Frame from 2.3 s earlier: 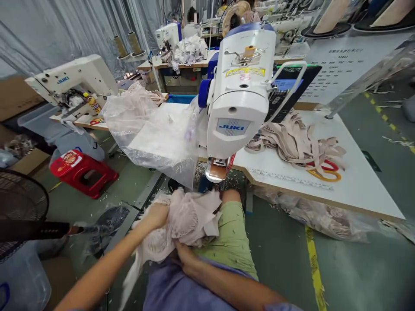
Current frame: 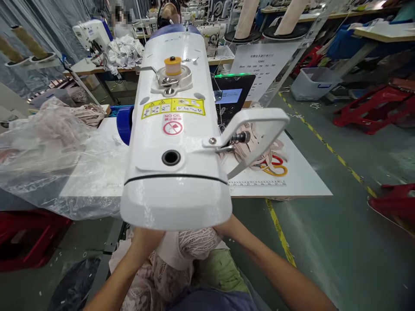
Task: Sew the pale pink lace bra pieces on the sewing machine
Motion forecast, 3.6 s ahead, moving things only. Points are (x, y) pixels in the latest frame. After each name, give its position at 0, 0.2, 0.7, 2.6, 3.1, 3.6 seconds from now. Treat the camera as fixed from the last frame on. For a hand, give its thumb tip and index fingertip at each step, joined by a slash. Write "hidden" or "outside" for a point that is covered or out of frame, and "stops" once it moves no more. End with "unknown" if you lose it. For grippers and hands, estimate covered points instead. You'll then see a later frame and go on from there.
pale pink lace bra: (189, 244) (190, 247) (180, 240) (185, 240) (182, 238) (179, 237)
left hand: (172, 215)/(170, 220) (171, 215)/(167, 220) (168, 211)/(167, 215) (175, 215)/(173, 205) unknown
right hand: (190, 209)/(194, 220) (190, 208)/(194, 219) (200, 247)/(183, 228) (190, 220)/(196, 223) unknown

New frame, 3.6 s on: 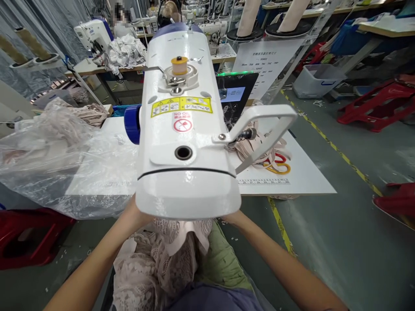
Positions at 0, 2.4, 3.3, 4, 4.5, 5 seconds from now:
pale pink lace bra: (184, 233) (195, 233) (211, 229) (204, 229) (204, 229) hidden
pale pink lace bra: hidden hidden hidden (157, 276) outside (211, 282)
right hand: (201, 210)/(196, 200) (200, 209)/(211, 220) (236, 210)/(244, 222) (169, 282)/(165, 265) outside (220, 286)/(208, 221)

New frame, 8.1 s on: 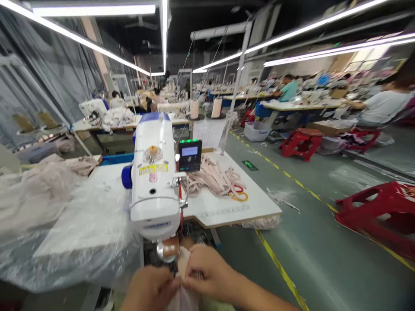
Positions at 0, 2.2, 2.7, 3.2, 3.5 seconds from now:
pale pink lace bra: (184, 289) (178, 260) (175, 268) (171, 281) (170, 272)
right hand: (181, 282)/(186, 284) (198, 242)/(192, 241) (186, 276)/(185, 282) (171, 262)/(180, 273) (172, 248)/(190, 253)

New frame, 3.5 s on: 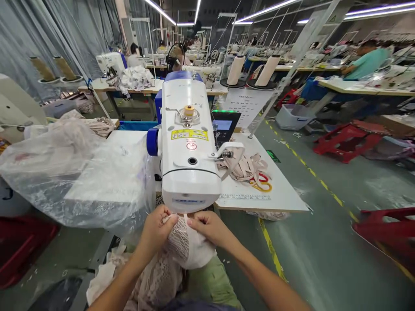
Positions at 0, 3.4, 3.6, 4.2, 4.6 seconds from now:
pale pink lace bra: (187, 242) (212, 227) stops
right hand: (187, 219)/(204, 227) (195, 220)/(188, 222) (193, 223)/(183, 223) (203, 260)/(200, 246) (195, 242)/(191, 235)

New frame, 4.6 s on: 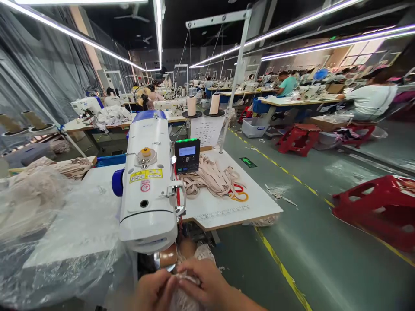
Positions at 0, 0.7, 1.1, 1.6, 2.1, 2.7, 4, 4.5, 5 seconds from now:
pale pink lace bra: (185, 295) (173, 281) (174, 283) (181, 277) (192, 274) (181, 305) hidden (171, 276) (185, 259)
right hand: (181, 283)/(177, 275) (173, 246)/(174, 241) (175, 248)/(176, 240) (196, 285)/(191, 287) (213, 285)/(212, 297) (183, 283)/(189, 291) unknown

